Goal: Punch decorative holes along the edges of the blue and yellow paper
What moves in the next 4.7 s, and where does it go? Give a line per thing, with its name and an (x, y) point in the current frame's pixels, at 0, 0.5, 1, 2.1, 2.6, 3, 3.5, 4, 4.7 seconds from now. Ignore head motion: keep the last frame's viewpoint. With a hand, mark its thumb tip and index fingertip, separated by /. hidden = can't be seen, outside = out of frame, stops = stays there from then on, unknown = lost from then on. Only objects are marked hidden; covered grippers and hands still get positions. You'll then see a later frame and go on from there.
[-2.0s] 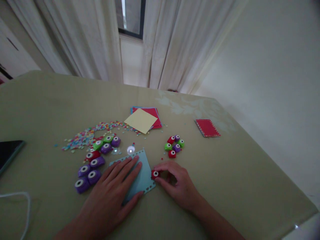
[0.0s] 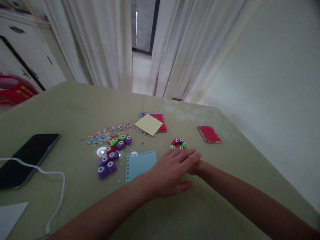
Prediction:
light blue paper sheet: (142, 167) (142, 167) (142, 167) (146, 172) (153, 172) (158, 175) (161, 182) stops
left hand: (189, 183)/(201, 157) (190, 175)/(197, 159) (174, 175)/(180, 155) (148, 177)/(154, 164) (151, 174)/(152, 166) (155, 179)/(154, 172) (159, 186)/(157, 164) (149, 175)/(155, 170) (148, 175)/(152, 180)

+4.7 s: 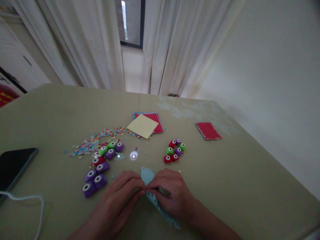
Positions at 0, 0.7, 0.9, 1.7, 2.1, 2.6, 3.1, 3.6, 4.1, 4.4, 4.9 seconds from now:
light blue paper sheet: (156, 199) (137, 198) (132, 198) (144, 207) (140, 203) (141, 190) (145, 187) (144, 186) (143, 182) (141, 185) (141, 185)
purple craft punch: (119, 147) (119, 147) (119, 147) (119, 147) (127, 147) (163, 170) (163, 177) (162, 179) (160, 179) (159, 179) (158, 178)
right hand: (146, 190)/(145, 193) (162, 157)/(159, 155) (161, 153)/(157, 152) (146, 161)/(141, 154) (121, 152)/(124, 145) (166, 176)/(159, 167) (165, 183)/(162, 173) (163, 182)/(161, 175) (162, 182)/(158, 177) stops

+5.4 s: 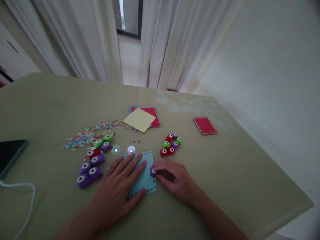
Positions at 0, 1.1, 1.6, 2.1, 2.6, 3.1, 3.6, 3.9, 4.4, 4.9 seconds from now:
purple craft punch: (154, 171) (154, 172) (159, 167) (164, 162) (168, 158) stops
purple craft punch: (106, 146) (106, 146) (106, 146) (106, 146) (106, 146) (106, 146) (130, 140) (129, 140) (155, 169) (155, 167)
left hand: (144, 187)/(148, 162) (145, 186)/(149, 161) (172, 172)/(188, 151) (165, 176)/(175, 154) (143, 190)/(147, 165) (144, 199)/(147, 172) (143, 195)/(149, 170) (142, 192)/(147, 168) (139, 185)/(143, 162) (140, 187)/(143, 161)
right hand: (157, 176)/(152, 172) (149, 175)/(163, 175) (152, 167)/(153, 163) (151, 163)/(157, 164) (167, 157)/(172, 162) (109, 155)/(103, 147) (124, 146)/(131, 136) (129, 142)/(127, 139) (154, 175)/(154, 169) (156, 174)/(155, 167)

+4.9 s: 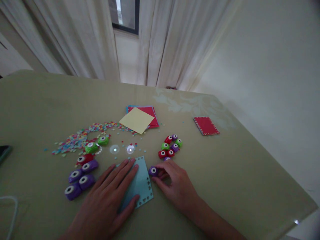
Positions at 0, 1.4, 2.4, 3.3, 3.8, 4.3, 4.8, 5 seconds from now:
light blue paper sheet: (131, 183) (128, 186) (128, 186) (128, 186) (126, 191) (128, 196) stops
purple craft punch: (154, 171) (149, 176) hidden hidden hidden (157, 136) stops
green craft punch: (103, 141) (103, 141) (103, 141) (103, 141) (103, 141) (101, 140) (143, 170) (154, 161)
left hand: (136, 195)/(139, 167) (137, 194)/(141, 167) (174, 177)/(189, 155) (152, 190)/(157, 163) (136, 196)/(137, 170) (135, 201)/(138, 175) (135, 208)/(137, 176) (136, 206)/(137, 175)
right hand: (155, 179)/(153, 172) (152, 179)/(148, 173) (157, 153)/(156, 145) (145, 180)/(149, 177) (152, 168)/(152, 168) (106, 147)/(94, 142) (142, 174)/(138, 165) (152, 170)/(150, 162)

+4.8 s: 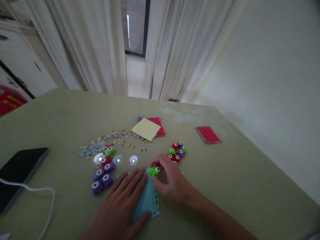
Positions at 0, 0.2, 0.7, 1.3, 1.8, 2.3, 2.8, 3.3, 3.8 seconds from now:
light blue paper sheet: (141, 196) (141, 196) (140, 189) stops
green craft punch: (154, 171) (162, 165) (158, 176) (157, 174) (156, 174) (157, 172) (157, 172) (154, 178) (153, 177)
left hand: (147, 207)/(149, 177) (148, 205)/(150, 175) (147, 204)/(148, 173) (145, 199)/(146, 172) (146, 201)/(146, 171) (146, 201)/(145, 171) (146, 201)/(145, 171) (146, 201)/(145, 170) (143, 199)/(146, 172)
right hand: (154, 175)/(150, 165) (162, 172)/(160, 164) (157, 182)/(154, 172) (155, 178)/(156, 172) (154, 180)/(158, 174) (154, 178)/(159, 172) (154, 177)/(159, 171) (153, 184)/(156, 176) (155, 180)/(154, 173)

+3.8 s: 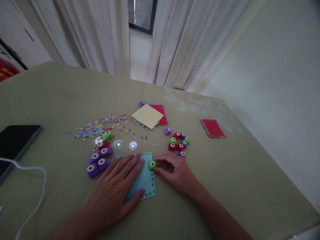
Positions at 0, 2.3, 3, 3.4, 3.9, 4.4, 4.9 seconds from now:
light blue paper sheet: (137, 175) (132, 171) (134, 175) (140, 182) stops
green craft punch: (152, 165) hidden hidden (167, 136) stops
green craft punch: (107, 135) (107, 135) (107, 135) (107, 136) (167, 169) (165, 167) (164, 165)
left hand: (141, 186)/(146, 160) (165, 176)/(173, 148) (148, 179)/(148, 160) (145, 196)/(154, 167) (146, 192)/(153, 161) (148, 193)/(154, 162) (147, 189)/(153, 162)
right hand: (154, 169)/(153, 162) (152, 161)/(148, 146) (151, 142)/(151, 142) (114, 136)/(104, 134) (162, 171)/(161, 162) (163, 173)/(163, 164) (165, 170)/(164, 162)

